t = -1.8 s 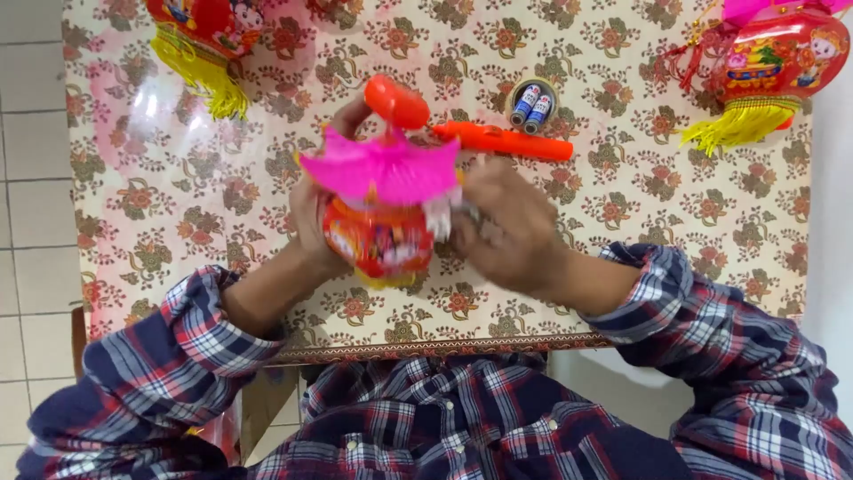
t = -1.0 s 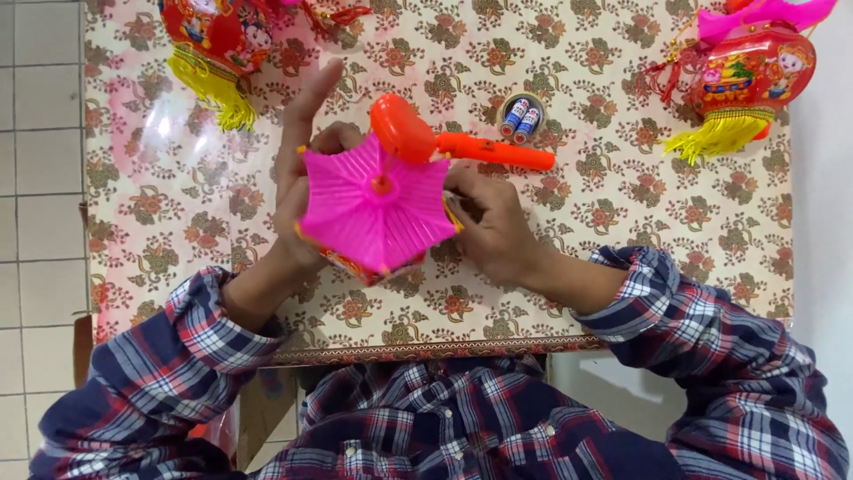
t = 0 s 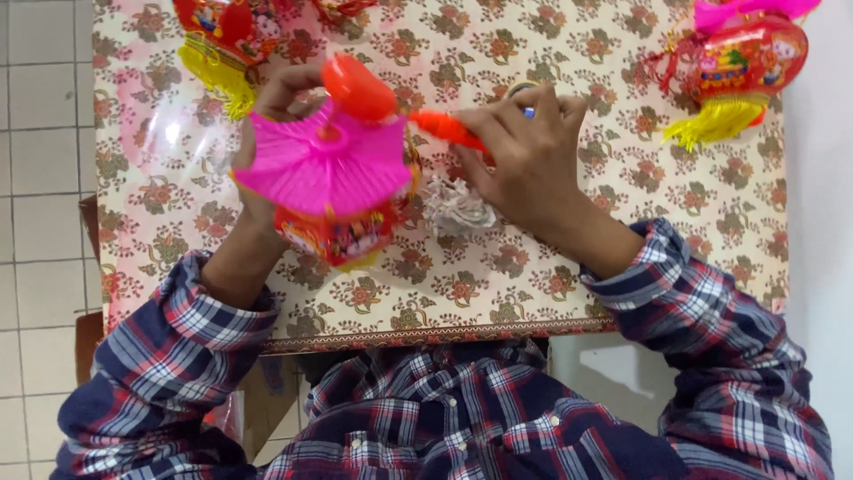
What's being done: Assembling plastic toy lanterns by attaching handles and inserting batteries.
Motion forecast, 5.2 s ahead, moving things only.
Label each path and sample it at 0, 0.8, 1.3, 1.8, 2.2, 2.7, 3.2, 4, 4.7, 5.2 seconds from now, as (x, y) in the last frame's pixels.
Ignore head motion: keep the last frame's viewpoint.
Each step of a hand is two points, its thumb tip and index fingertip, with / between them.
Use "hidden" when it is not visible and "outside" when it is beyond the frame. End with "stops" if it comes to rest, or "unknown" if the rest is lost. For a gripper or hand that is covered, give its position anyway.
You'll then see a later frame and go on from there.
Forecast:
red toy lantern with pink roof: (333, 193) (588, 39) (686, 55) (714, 9) outside (693, 8) stops
red toy lantern with pink roof: (749, 56) (749, 56) (788, 43) (779, 18) stops
red toy lantern with pink roof: (233, 21) (233, 21) (233, 21) (233, 21) (233, 21) (233, 21) (267, 25) (303, 133) (247, 36) (247, 36)
orange lantern handle: (460, 135) (668, 71) (727, 106) (718, 106) stops
orange lantern handle: hidden hidden hidden hidden hidden hidden hidden (455, 121) (437, 128) (438, 167)
left hand: (276, 134)/(318, 79) outside (724, 61)/(679, 14) (737, 48)/outside (710, 41)/outside (449, 59)/(423, 24) (296, 48)/outside (277, 163)/(320, 88) (254, 70)/outside (420, 165)/(405, 148)
right hand: (452, 141)/(460, 120) (653, 69)/(677, 1) (739, 94)/(774, 52) (785, 53)/outside (794, 50)/outside (559, 103)/(557, 94) (452, 126)/(448, 128) (458, 155)/(434, 131) (461, 135)/(451, 111) (443, 170)/(442, 160)

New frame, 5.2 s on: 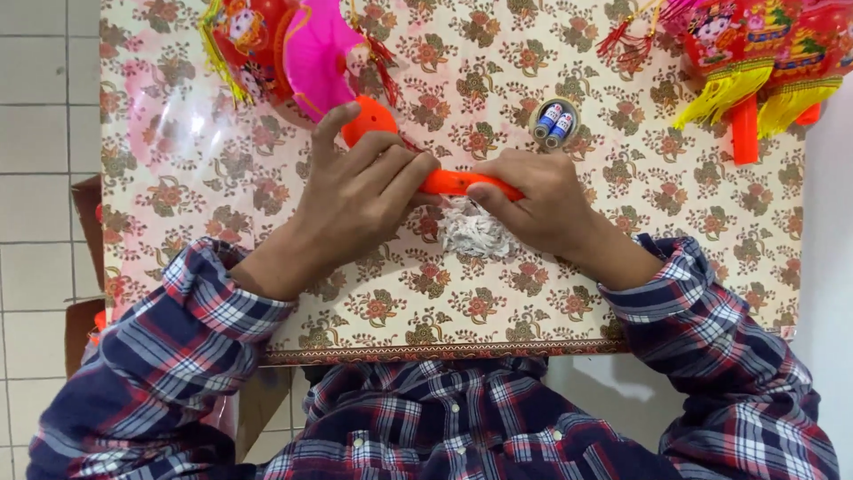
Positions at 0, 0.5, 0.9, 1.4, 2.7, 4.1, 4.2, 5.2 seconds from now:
orange lantern handle: (464, 185) (458, 186) (467, 180) (469, 174) (469, 176) (467, 172) (467, 172) (468, 165)
right hand: (470, 190)/(466, 176) (457, 200)/(471, 170) (492, 163)/(476, 174) (473, 188)/(483, 157) (479, 193)/(466, 144) (467, 179)/(476, 153) (466, 180)/(479, 156) (470, 176)/(483, 154)

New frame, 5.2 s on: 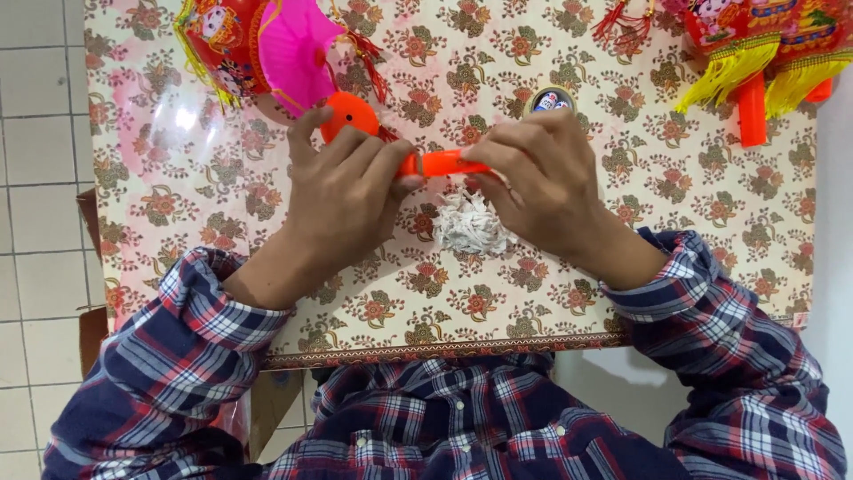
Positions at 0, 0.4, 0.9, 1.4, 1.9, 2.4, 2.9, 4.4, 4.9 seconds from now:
orange lantern handle: (460, 161) (468, 181) (419, 172) (438, 176) (461, 190) (465, 197) (469, 198) (463, 215) (487, 153)
blue and white battery: (545, 103) (545, 103) (545, 103) (542, 87) (493, 204) (481, 202) hidden hidden hidden
blue and white battery: (561, 107) (561, 107) (561, 107) (545, 111) (494, 221) (505, 213) (516, 205) (455, 222) (461, 145)
left hand: (426, 173)/(409, 155) (436, 186)/(435, 141) (435, 181)/(447, 161) (450, 195)/(454, 153) (470, 202)/(476, 164) (471, 208)/(477, 164) (471, 204)/(480, 165) (450, 239)/(463, 150) (435, 168)/(427, 138)
right hand: (463, 172)/(474, 150) (463, 193)/(479, 170) (517, 139)/(536, 112) (542, 97)/(551, 68) (517, 223)/(523, 193) (498, 219)/(495, 190) (531, 234)/(550, 200) (450, 218)/(445, 191) (478, 174)/(475, 146)

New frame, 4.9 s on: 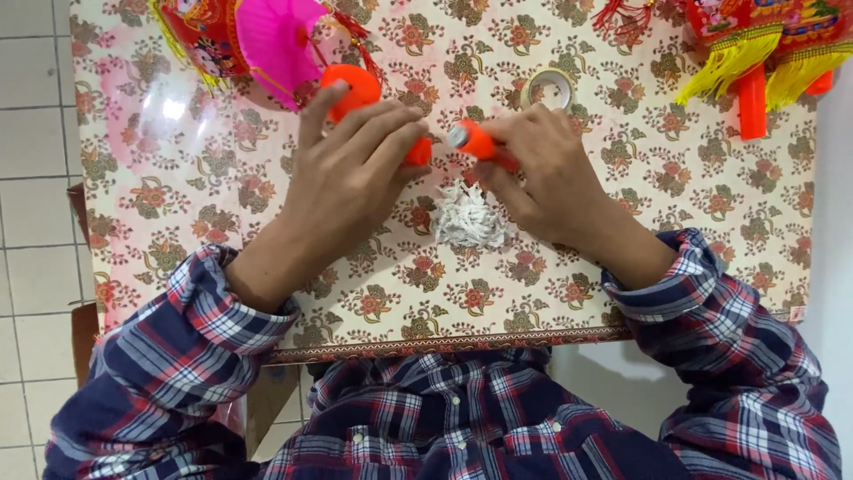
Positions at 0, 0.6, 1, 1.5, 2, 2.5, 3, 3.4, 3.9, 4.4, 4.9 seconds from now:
orange lantern handle: (485, 145) (472, 153) (470, 156) (480, 160) (484, 153) (480, 151) (483, 158) (477, 144) (480, 144) (477, 160) (466, 167)
left hand: (433, 161)/(424, 130) (438, 178)/(416, 135) (443, 177)/(421, 147) (444, 177)/(424, 149) (444, 175)/(421, 148) (431, 160)/(414, 132) (445, 174)/(422, 145) (430, 160)/(413, 132) (427, 156)/(414, 135) (442, 171)/(424, 138) (446, 175)/(427, 151)
right hand: (476, 167)/(473, 139) (477, 165)/(486, 135) (467, 175)/(483, 139) (505, 155)/(499, 131) (507, 137)/(526, 122) (499, 156)/(500, 135) (516, 131)/(525, 175) (486, 152)/(496, 125) (487, 160)/(490, 121) (497, 140)/(491, 167) (488, 160)/(485, 178)

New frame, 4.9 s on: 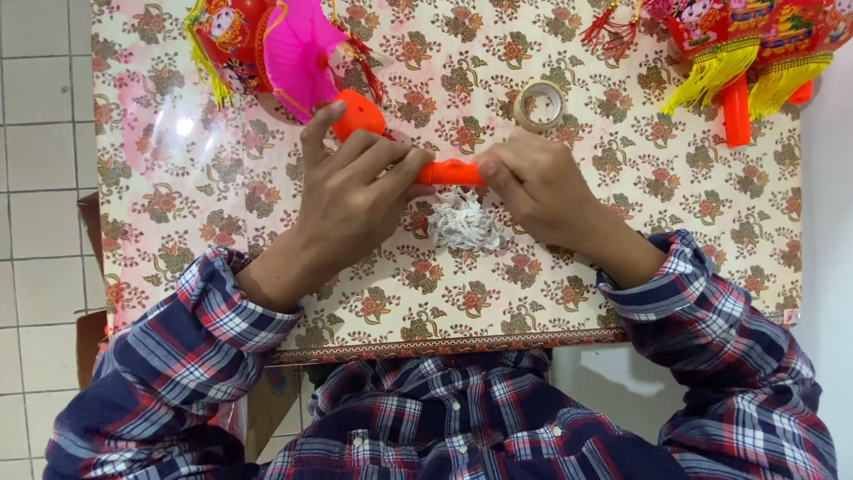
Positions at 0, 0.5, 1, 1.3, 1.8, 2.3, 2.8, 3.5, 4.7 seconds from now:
red toy lantern with pink roof: (257, 47) (257, 47) (257, 47) (257, 47) (326, 72) (405, 141) (414, 150) (289, 64) (261, 81)
orange lantern handle: (464, 172) (465, 175) (468, 202) (481, 162) (523, 123) (540, 108) (553, 115) (517, 123) (472, 170)
left hand: (444, 180)/(427, 157) (447, 182)/(429, 161) (431, 175)/(438, 185) (242, 67)/(265, 20) (348, 99)/(305, 19) (367, 126)/(361, 85) (380, 137)/(374, 92) (325, 99)/outside (464, 206)/(447, 135)
right hand: (484, 166)/(482, 184) (459, 194)/(466, 162) (471, 186)/(489, 222) (501, 147)/(469, 152) (541, 105)/(488, 110) (554, 111)/(512, 109) (607, 107)/(544, 159) (539, 111)/(498, 116) (470, 177)/(466, 159)

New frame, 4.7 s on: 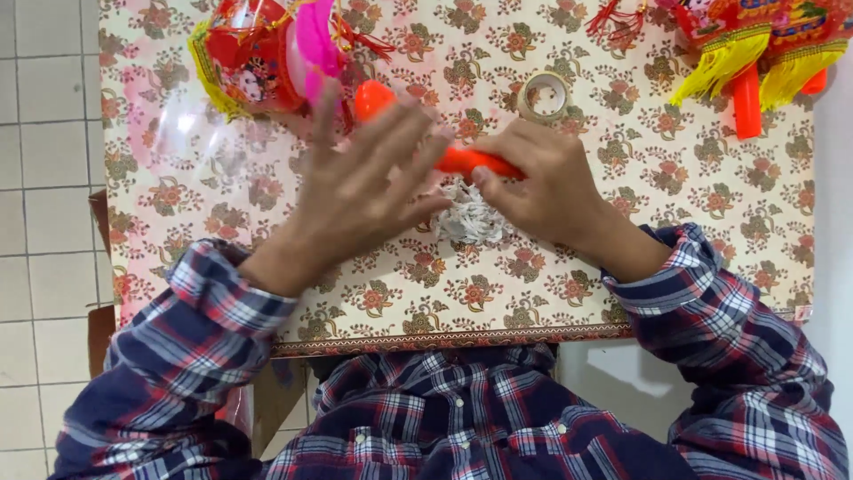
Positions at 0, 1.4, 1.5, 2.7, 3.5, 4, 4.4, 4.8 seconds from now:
left hand: (466, 200)/(447, 126) (444, 170)/(426, 160) (443, 170)/(423, 159) (432, 159)/(426, 155) (445, 180)/(414, 173) (442, 177)/(413, 172) stops
right hand: (471, 170)/(467, 151) (478, 160)/(474, 171) (473, 169)/(471, 160) (461, 186)/(486, 158) (475, 178)/(487, 149) (504, 138)/(492, 131) (491, 157)/(513, 123) (489, 149)/(477, 147)

